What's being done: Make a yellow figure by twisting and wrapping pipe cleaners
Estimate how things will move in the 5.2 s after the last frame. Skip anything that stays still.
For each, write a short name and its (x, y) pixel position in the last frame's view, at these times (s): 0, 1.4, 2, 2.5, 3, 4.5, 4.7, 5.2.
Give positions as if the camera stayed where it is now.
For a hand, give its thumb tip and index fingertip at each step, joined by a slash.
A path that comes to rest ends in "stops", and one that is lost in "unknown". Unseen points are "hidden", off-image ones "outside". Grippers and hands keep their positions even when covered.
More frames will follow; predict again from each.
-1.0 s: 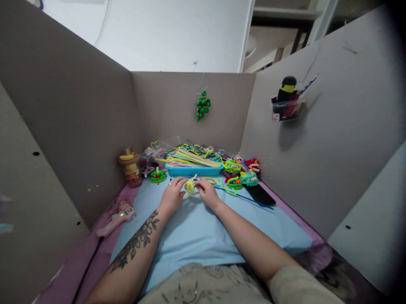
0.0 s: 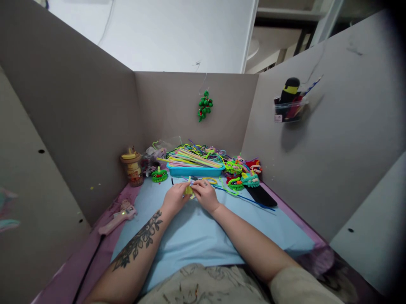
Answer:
left hand: (188, 195)/(191, 184) (188, 194)/(192, 183) (188, 195)/(191, 182) (192, 195)/(191, 185) (188, 191)/(186, 184) (186, 195)/(193, 189) (187, 196)/(192, 183) (186, 192)/(189, 176)

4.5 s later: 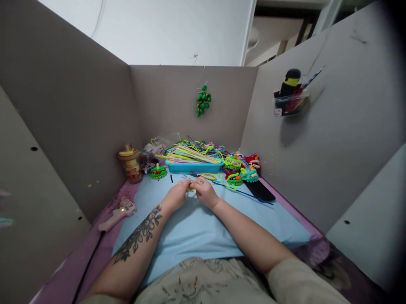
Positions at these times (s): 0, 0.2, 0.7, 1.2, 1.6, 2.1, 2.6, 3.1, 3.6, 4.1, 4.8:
left hand: (184, 191)/(192, 185) (186, 192)/(191, 179) (185, 188)/(188, 173) (190, 190)/(190, 175) (185, 180)/(184, 184) (181, 179)/(178, 177) (189, 191)/(190, 181) (189, 195)/(196, 188) (187, 194)/(193, 186) (186, 194)/(192, 188) (186, 195)/(194, 191)
right hand: (195, 187)/(188, 190) (196, 183)/(191, 178) (192, 188)/(191, 189) (192, 188)/(191, 191) (196, 185)/(193, 186) (195, 185)/(193, 186) (192, 185)/(191, 187) (195, 183)/(195, 184) (198, 180)/(196, 176) (196, 186)/(193, 187) (194, 189)/(193, 189)

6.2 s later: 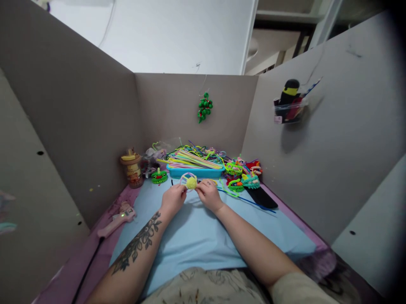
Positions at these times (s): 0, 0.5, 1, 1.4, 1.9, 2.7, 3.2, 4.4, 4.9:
yellow pipe cleaner figure: (190, 182) (191, 188) (189, 192) (186, 186) (184, 184) (190, 196) (190, 196) (189, 197) (196, 197)
left hand: (184, 193)/(186, 192) (188, 194)/(190, 183) (188, 198)/(192, 188) (185, 192)/(186, 182) (186, 189)/(183, 183) (193, 196)/(192, 197) (189, 194)/(189, 199) (186, 191)/(188, 195) (193, 197)/(191, 196)

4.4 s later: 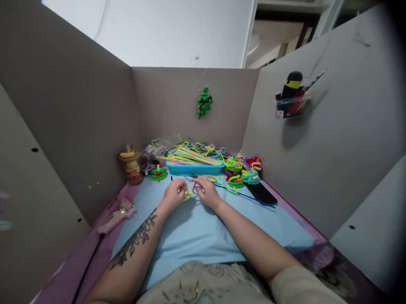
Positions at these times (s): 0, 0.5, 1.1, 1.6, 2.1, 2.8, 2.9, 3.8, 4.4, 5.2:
yellow pipe cleaner figure: (188, 193) (195, 193) (189, 192) (189, 190) (200, 175) (184, 182) (183, 182) (186, 186) stops
left hand: (186, 187)/(187, 191) (193, 193)/(191, 192) (187, 190)/(188, 192) (182, 189)/(184, 189) (187, 190)/(186, 182) (186, 188)/(183, 174) (184, 189)/(181, 174) (184, 190)/(188, 181) (184, 192)/(188, 181) (189, 193)/(190, 182)
right hand: (196, 187)/(191, 181) (199, 185)/(195, 185) (193, 192)/(191, 189) (193, 191)/(191, 192) (200, 179)/(201, 179) (184, 196)/(182, 187) (189, 191)/(187, 186) (197, 184)/(195, 181) (196, 188)/(189, 186) (196, 187)/(192, 187)

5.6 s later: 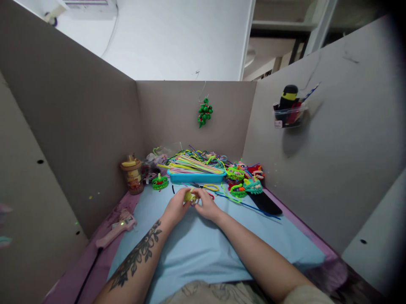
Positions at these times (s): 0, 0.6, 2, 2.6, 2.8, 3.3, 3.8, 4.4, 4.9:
left hand: (188, 202)/(191, 190) (190, 201)/(191, 192) (190, 199)/(192, 198) (188, 202)/(193, 202) (187, 201)/(193, 198) (187, 198)/(188, 193) (188, 206)/(191, 198) (186, 201)/(189, 195) (189, 199)/(193, 198)
right hand: (197, 204)/(191, 193) (195, 200)/(194, 201) (194, 198)/(193, 195) (193, 202)/(192, 203) (194, 200)/(194, 202) (192, 202)/(191, 201) (195, 198)/(193, 196) (195, 199)/(193, 200) (193, 201)/(192, 202)

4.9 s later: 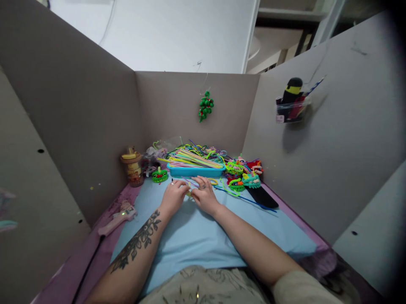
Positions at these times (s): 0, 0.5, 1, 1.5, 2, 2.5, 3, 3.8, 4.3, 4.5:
left hand: (188, 191)/(192, 191) (186, 189)/(186, 190) (184, 191)/(185, 192) (187, 191)/(189, 192) (188, 192)/(188, 195) (187, 193)/(189, 196) (182, 188)/(181, 190) (188, 191)/(191, 191) (185, 191)/(189, 190) (187, 193)/(183, 181)
right hand: (192, 194)/(191, 195) (195, 193)/(193, 195) (194, 196)/(191, 198) (195, 196)/(193, 197) (196, 194)/(193, 196) (195, 194)/(193, 195) (200, 187)/(197, 183) (195, 195)/(193, 196) (195, 193)/(194, 194) (196, 188)/(196, 188)

